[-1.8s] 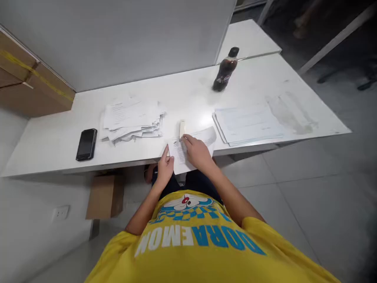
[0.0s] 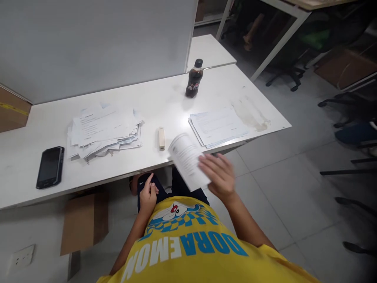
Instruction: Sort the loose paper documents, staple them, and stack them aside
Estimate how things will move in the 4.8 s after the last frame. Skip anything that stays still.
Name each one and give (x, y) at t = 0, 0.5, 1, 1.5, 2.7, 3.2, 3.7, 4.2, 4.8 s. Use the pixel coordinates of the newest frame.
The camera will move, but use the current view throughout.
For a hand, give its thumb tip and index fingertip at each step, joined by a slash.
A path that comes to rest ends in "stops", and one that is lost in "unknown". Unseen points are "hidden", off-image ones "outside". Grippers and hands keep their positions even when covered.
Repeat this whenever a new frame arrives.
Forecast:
printed paper set with logo: (188, 161) (209, 126) (211, 125) (213, 123) (223, 128) stops
printed form paper set: hidden hidden hidden hidden hidden (101, 132) (108, 133) (119, 134) (140, 155)
left hand: (153, 183)/(151, 173) (163, 176)/(168, 169) (209, 146)/(190, 126) (210, 140)/(193, 122) (183, 148)/(181, 136) (130, 143)/(116, 134) (127, 146)/(130, 138) (128, 145)/(132, 138) (149, 170)/(155, 160)
right hand: (209, 175)/(197, 166) (213, 143)/(203, 137) (230, 120)/(237, 117) (231, 125)/(234, 116) (186, 178)/(183, 178) (170, 201)/(166, 203) (167, 193)/(165, 195) (161, 179)/(156, 179) (164, 173)/(157, 169)

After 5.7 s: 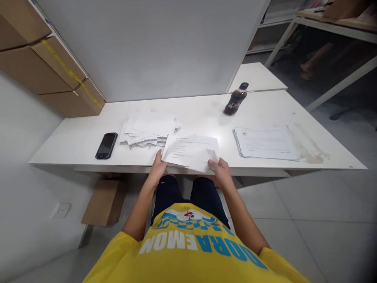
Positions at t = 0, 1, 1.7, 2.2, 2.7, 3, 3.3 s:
printed form paper set: (191, 153) (197, 149) (193, 153) (196, 147) (197, 150) (201, 156) (202, 169)
left hand: (165, 162)/(161, 149) (139, 136)/(141, 141) unknown
right hand: (209, 159)/(208, 158) (214, 156)/(213, 155) (213, 161)/(213, 152) (220, 155)/(216, 155) (219, 152)/(217, 148) (223, 161)/(220, 160) (224, 172)/(223, 165)

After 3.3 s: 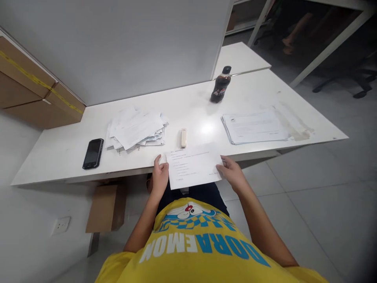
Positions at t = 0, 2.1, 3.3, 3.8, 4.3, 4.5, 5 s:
printed form paper set: (193, 166) (249, 129) stops
printed text paper set: hidden (135, 128) (163, 144) (167, 153) (166, 153) stops
left hand: (166, 163)/(162, 157) (187, 158)/(187, 143) (154, 158)/(158, 156) (153, 161)/(157, 153) (130, 150)/(132, 141) (133, 158)/(132, 149) (151, 174)/(159, 165)
right hand: (216, 165)/(215, 157) (273, 123)/(279, 119) (179, 153)/(178, 150) (182, 153)/(182, 151) stops

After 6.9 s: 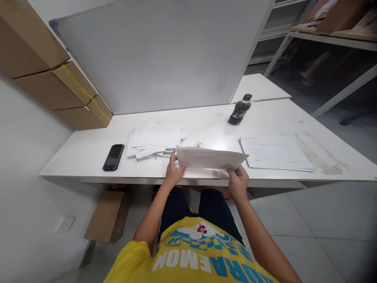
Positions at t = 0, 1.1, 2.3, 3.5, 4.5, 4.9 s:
printed text paper set: (209, 159) (220, 183) (230, 172) (228, 172) (270, 148) (269, 148)
left hand: (185, 164)/(175, 150) (184, 161)/(187, 165) (204, 173)/(207, 168) (203, 172)/(206, 167) (198, 166)/(200, 162) (172, 145)/(164, 134)
right hand: (227, 165)/(226, 162) (247, 191)/(243, 183) (214, 162)/(203, 158) (216, 178)/(210, 175) (274, 163)/(268, 154) (271, 164)/(271, 152)

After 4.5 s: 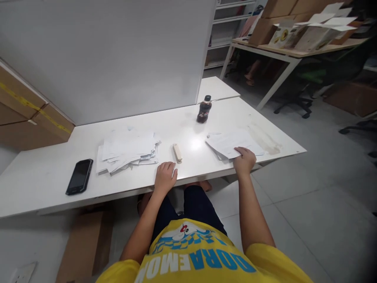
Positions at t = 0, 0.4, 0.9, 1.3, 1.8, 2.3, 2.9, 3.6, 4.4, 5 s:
paper set with oval stamp: hidden (131, 145) (148, 151) (180, 165) (181, 168) (181, 164) (180, 162) (180, 165) (188, 187) (185, 186)
left hand: (177, 170)/(178, 165) (148, 154)/(138, 143) (142, 163)/(147, 166) (143, 155)/(142, 147) (141, 145)/(143, 146) (194, 176)/(197, 170) (92, 166)/(86, 164) (90, 171)/(79, 177) (166, 200)/(162, 192) (166, 193)/(169, 188)
right hand: (238, 155)/(233, 148) (236, 156)/(234, 146) (197, 172)/(194, 163) (195, 168)/(194, 159) (196, 167)/(193, 162) (201, 158)/(196, 158) (194, 165)/(193, 163) (195, 165)/(195, 165) (205, 184)/(205, 185) (204, 172)/(200, 166)

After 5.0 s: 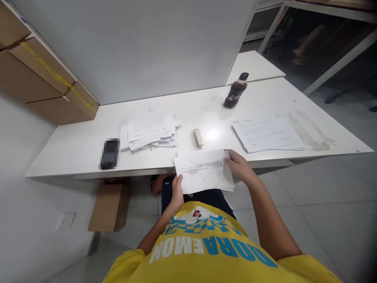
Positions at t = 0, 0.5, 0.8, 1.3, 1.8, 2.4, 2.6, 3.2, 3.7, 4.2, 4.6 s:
paper set with oval stamp: (204, 171) (209, 163) (208, 164) (206, 158) (208, 162) (199, 166) (209, 173) (266, 138) stops
white paper sheets: (151, 127) (151, 127) (151, 127) (151, 127) (151, 127) (151, 127) (151, 127) (151, 127) (151, 127) (151, 127) (187, 142)
left hand: (182, 174)/(185, 171) (187, 169)/(192, 172) (184, 167)/(190, 175) (189, 167)/(189, 165) (194, 171)/(195, 176) (184, 172)/(187, 172) (197, 178)/(201, 180) (187, 190)/(189, 191) (182, 186)/(185, 186) (182, 182)/(183, 186) (172, 167)/(177, 165)
right hand: (226, 159)/(221, 153) (227, 154)/(221, 135) (222, 150)/(220, 133) (221, 141)/(219, 132) (206, 149)/(200, 151) (200, 180)/(194, 167) (227, 185)/(212, 176) (269, 151)/(260, 140) (175, 140)/(170, 129) (171, 143)/(165, 136) (201, 155)/(198, 154)

